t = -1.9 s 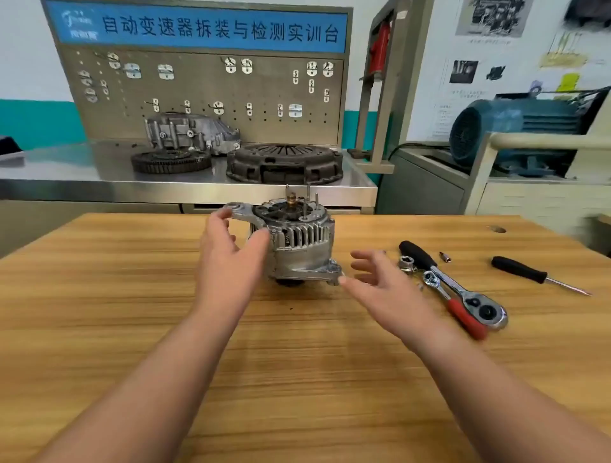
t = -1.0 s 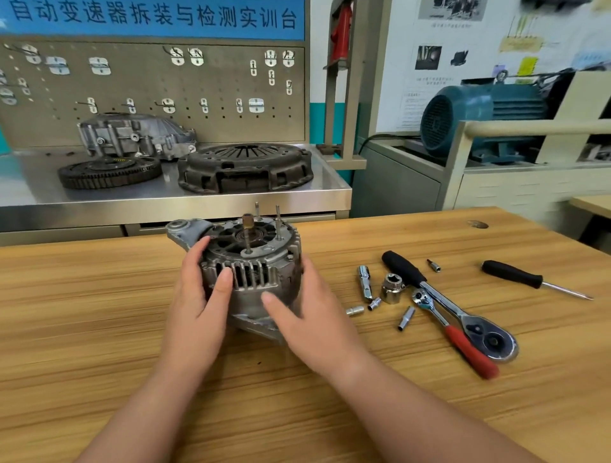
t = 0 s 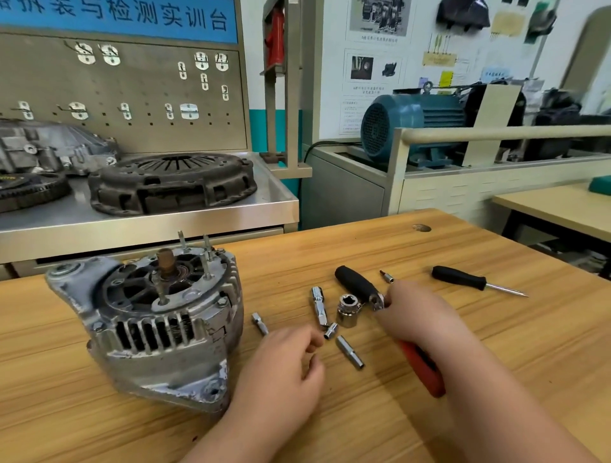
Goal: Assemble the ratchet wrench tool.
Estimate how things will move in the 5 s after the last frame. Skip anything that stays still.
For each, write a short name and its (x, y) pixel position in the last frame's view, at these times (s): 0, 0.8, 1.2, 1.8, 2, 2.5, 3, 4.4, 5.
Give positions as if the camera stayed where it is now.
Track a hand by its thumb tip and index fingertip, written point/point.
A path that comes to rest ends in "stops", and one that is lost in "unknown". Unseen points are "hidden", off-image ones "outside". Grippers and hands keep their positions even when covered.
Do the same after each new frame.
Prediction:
red-handled ratchet wrench: (409, 348) (383, 324) (419, 296) (428, 304) (395, 324) (380, 343) (381, 341) (382, 315) (370, 338)
long chrome extension bar: (265, 331) (265, 331) (265, 331) (265, 331) (265, 331) (265, 331) (281, 336) (336, 300) (326, 312)
chrome deep socket: (350, 352) (334, 354) (344, 353) stops
left hand: (324, 344)/(335, 337) (345, 368)/(355, 355) (343, 360)/(358, 342) (293, 351)/(288, 290) (294, 352)/(282, 305) (297, 339)/(300, 335) (326, 352)/(326, 348) (321, 342)/(329, 314) (323, 341)/(345, 338)
right hand: (382, 306)/(385, 310) (361, 259)/(342, 281) (418, 232)/(394, 239) (415, 237)/(401, 259) (363, 261)/(357, 286) (336, 284)/(338, 313) (338, 282)/(341, 310) (382, 249)/(368, 271) (347, 263)/(339, 305)

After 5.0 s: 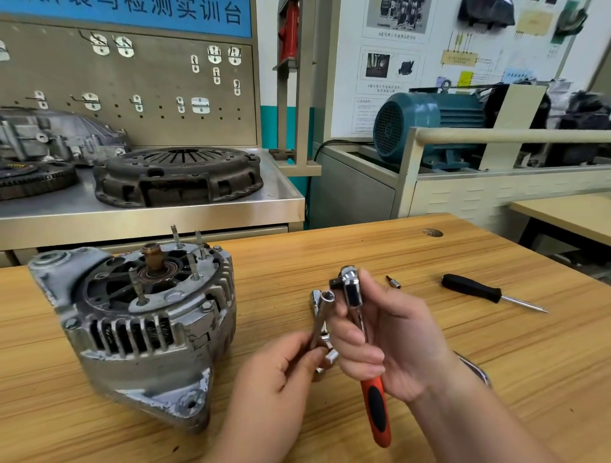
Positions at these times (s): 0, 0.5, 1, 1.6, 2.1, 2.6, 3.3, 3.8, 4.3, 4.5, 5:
red-handled ratchet wrench: (368, 358) (371, 360) (384, 357) (395, 359) (397, 358) (408, 333) (376, 352) (375, 350) (377, 352) (381, 345) (372, 358)
long chrome extension bar: (320, 323) (307, 325) (302, 324) (312, 328) (314, 329) (382, 256) (323, 279) (320, 280) (328, 277) (344, 271) (324, 277)
chrome deep socket: (328, 360) (328, 360) (328, 360) (328, 360) (328, 360) (328, 360) (310, 376) (282, 372) (279, 355) (295, 337) (284, 358)
left hand: (320, 351)/(342, 350) (301, 344)/(309, 362) (295, 340)/(300, 359) (296, 341)/(301, 333) (304, 335)/(313, 320) (315, 357)/(308, 317) (317, 360)/(313, 344) (312, 335)/(315, 329) (304, 337)/(301, 337) (299, 332)/(296, 328) (296, 317)/(303, 330)
right hand: (347, 269)/(336, 315) (344, 279)/(343, 319) (349, 281)/(353, 319) (349, 292)/(361, 326) (352, 275)/(361, 317) (408, 248)/(427, 288) (362, 271)/(385, 308) (362, 274)/(384, 310) (363, 269)/(389, 302) (378, 265)/(396, 300) (367, 275)/(384, 304)

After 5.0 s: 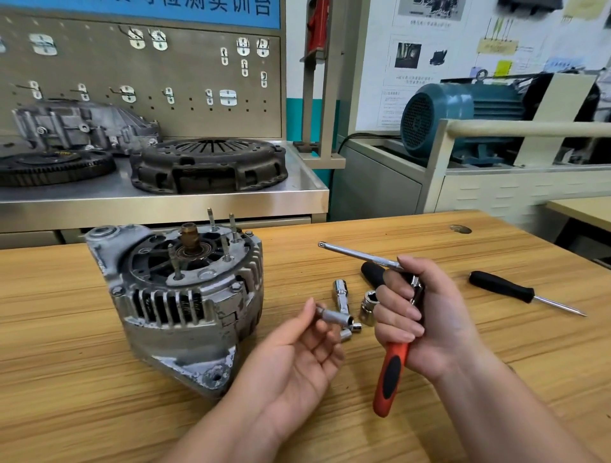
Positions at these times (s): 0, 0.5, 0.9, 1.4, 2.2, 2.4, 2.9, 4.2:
red-handled ratchet wrench: (399, 344) (393, 348) (421, 343) (439, 338) (432, 343) (438, 337) (431, 318) (446, 312)
long chrome extension bar: (361, 255) (350, 262) (356, 279) (356, 298) (348, 337) (352, 322) (347, 326) (363, 303)
chrome deep socket: (334, 317) (320, 327) (296, 326) (301, 323) (306, 352) (307, 351) (301, 348) (305, 324)
left hand: (322, 301)/(329, 314) (314, 301)/(327, 319) (300, 297)/(331, 311) (305, 313)/(311, 311) (293, 318)/(311, 312) (301, 324)/(314, 323) (297, 328)/(296, 329) (304, 305)/(315, 318)
right hand: (397, 261)/(412, 293) (395, 264)/(405, 298) (379, 262)/(416, 305) (396, 286)/(403, 312) (367, 292)/(395, 319) (373, 281)/(405, 310) (374, 286)/(394, 313) (395, 277)/(421, 305)

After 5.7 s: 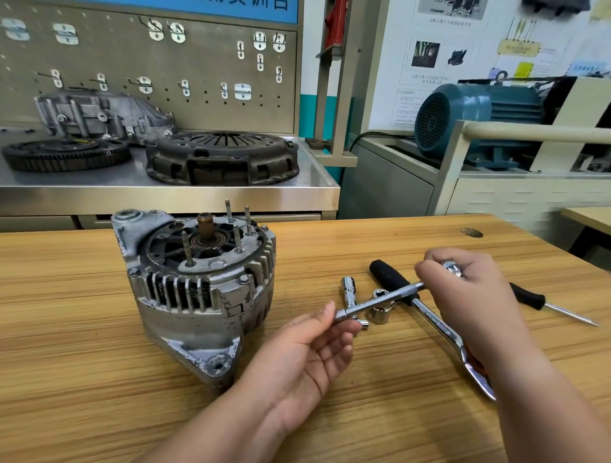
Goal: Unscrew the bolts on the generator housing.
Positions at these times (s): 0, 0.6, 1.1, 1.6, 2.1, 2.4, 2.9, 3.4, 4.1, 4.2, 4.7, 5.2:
red-handled ratchet wrench: (466, 329) (382, 104) (317, 124) (298, 100) (281, 79) (317, 80) (538, 100) (458, 129) (463, 118) (458, 117) (471, 111) (473, 110)
long chrome extension bar: (384, 299) (331, 197) (264, 175) (243, 168) (233, 168) (280, 158) (465, 169) (415, 190) (409, 184) (404, 185) (408, 176) (405, 176)
chrome deep socket: (334, 317) (312, 269) (244, 251) (241, 259) (243, 260) (275, 241) (369, 351) (344, 360) stops
chrome deep socket: (337, 338) (337, 338) (337, 338) (337, 338) (337, 338) (337, 338) (341, 335) (346, 333) (360, 273) (355, 270) (346, 236) (345, 242)
left hand: (342, 309)/(340, 314) (318, 269)/(313, 275) (259, 239)/(253, 249) (251, 243)/(250, 244) (254, 246)/(251, 241) (281, 238)/(253, 256) (384, 349)/(365, 334) (349, 331)/(337, 316) (368, 287)/(368, 271) (369, 282)/(367, 267) (358, 252)/(366, 247) (350, 256)/(358, 257)
right hand: (412, 263)/(443, 288) (335, 70)/(329, 55) (293, 81)/(235, 97) (257, 69)/(192, 87) (237, 63)/(183, 107) (325, 47)/(282, 123) (539, 76)/(508, 136) (456, 110)/(442, 159) (462, 103)/(441, 154) (456, 101)/(436, 153) (475, 94)/(445, 148) (477, 94)/(444, 149)

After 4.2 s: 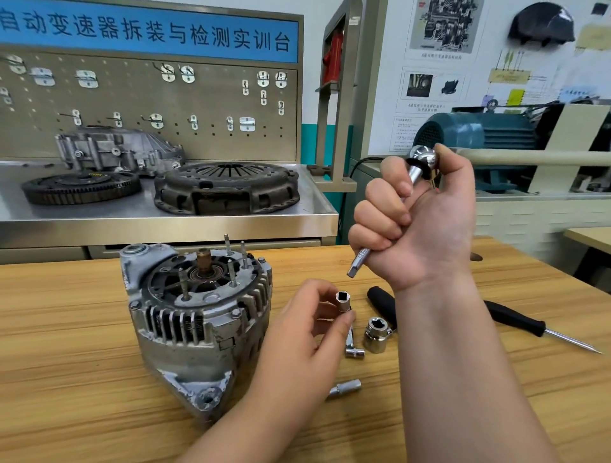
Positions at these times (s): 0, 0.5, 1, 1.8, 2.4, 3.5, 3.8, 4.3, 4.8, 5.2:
red-handled ratchet wrench: (428, 162) (438, 158) (438, 158) (321, 172) (289, 155) (305, 145) (310, 147) (311, 148) (315, 143) (252, 154)
long chrome extension bar: (384, 222) (386, 215) (384, 215) (259, 221) (232, 213) (215, 214) (223, 214) (221, 216) (227, 215) (202, 216)
chrome deep socket: (343, 303) (331, 271) (328, 278) (224, 301) (203, 297) (211, 294) (212, 286) (208, 282) (212, 280) (182, 284)
left hand: (356, 314)/(354, 299) (343, 286)/(351, 281) (336, 290)/(343, 291) (183, 221)/(201, 231) (219, 259)/(222, 263) (248, 287)/(244, 290) (246, 286)/(250, 281) (253, 275)/(211, 293) (256, 279)/(211, 290) (231, 267)/(191, 296)
right hand: (426, 148)/(410, 195) (441, 142)/(416, 191) (443, 143)/(415, 193) (281, 138)/(270, 193) (242, 125)/(234, 182) (236, 123)/(195, 131) (254, 121)/(204, 132) (237, 101)/(206, 138) (219, 109)/(214, 140) (193, 117)/(200, 140)

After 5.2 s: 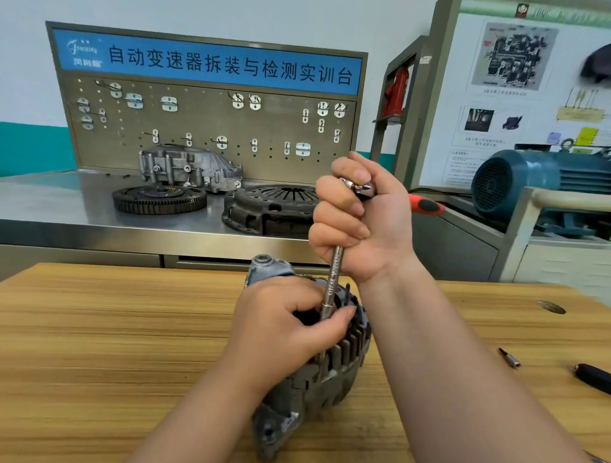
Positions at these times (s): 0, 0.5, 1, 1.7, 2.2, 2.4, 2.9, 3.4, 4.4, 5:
red-handled ratchet wrench: (399, 199) (430, 185) (469, 202) (413, 192) (470, 201) (446, 197) (424, 191) (477, 202) (479, 206) (445, 196)
long chrome extension bar: (339, 253) (323, 265) (349, 253) (356, 254) (356, 255) (357, 254) stops
chrome deep socket: (326, 320) (338, 339) (340, 337) (345, 335) stops
left hand: (353, 304)/(315, 329) (354, 313)/(346, 323) (359, 313)/(336, 323) (363, 329)/(345, 333) (364, 322)/(346, 323) (358, 324)/(343, 331) (361, 322)/(354, 316) (368, 322)/(349, 321) (358, 327)/(351, 322) (365, 327)/(356, 322)
right hand: (336, 158)/(358, 183) (306, 157)/(292, 192) (375, 176)/(347, 161) (401, 181)/(350, 163) (395, 175)/(364, 139) (401, 181)/(365, 151) (412, 179)/(357, 150) (390, 176)/(369, 138) (393, 182)/(378, 151) (413, 180)/(371, 160)

